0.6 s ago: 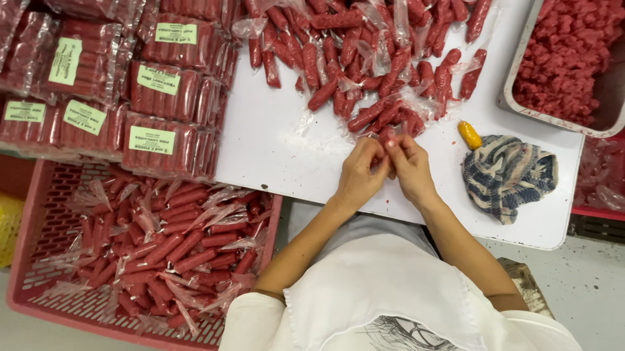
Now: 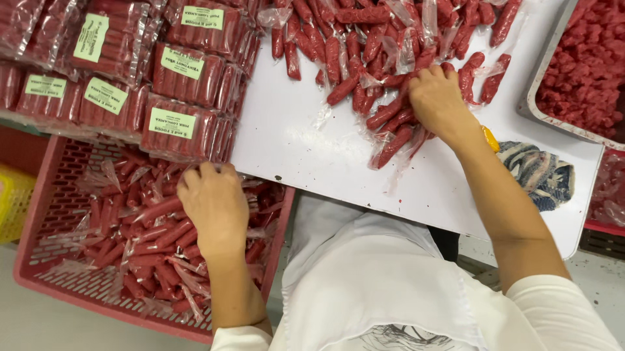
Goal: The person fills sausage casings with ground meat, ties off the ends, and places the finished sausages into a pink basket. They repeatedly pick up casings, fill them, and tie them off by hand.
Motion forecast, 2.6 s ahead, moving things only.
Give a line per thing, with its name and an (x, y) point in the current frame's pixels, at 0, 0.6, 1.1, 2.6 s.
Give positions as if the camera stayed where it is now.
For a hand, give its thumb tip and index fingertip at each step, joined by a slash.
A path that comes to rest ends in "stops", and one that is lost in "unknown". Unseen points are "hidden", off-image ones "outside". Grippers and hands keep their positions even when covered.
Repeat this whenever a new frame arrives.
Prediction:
red sausage in clear casing: (418, 82) (433, 184) (378, 158) (372, 129)
left hand: (219, 182)/(223, 176) (463, 158)/(464, 174) (367, 136)/(376, 134) (370, 150)/(367, 142)
right hand: (426, 94)/(421, 92) (462, 129)/(469, 137) (379, 136)/(377, 127) (377, 154)/(380, 152)

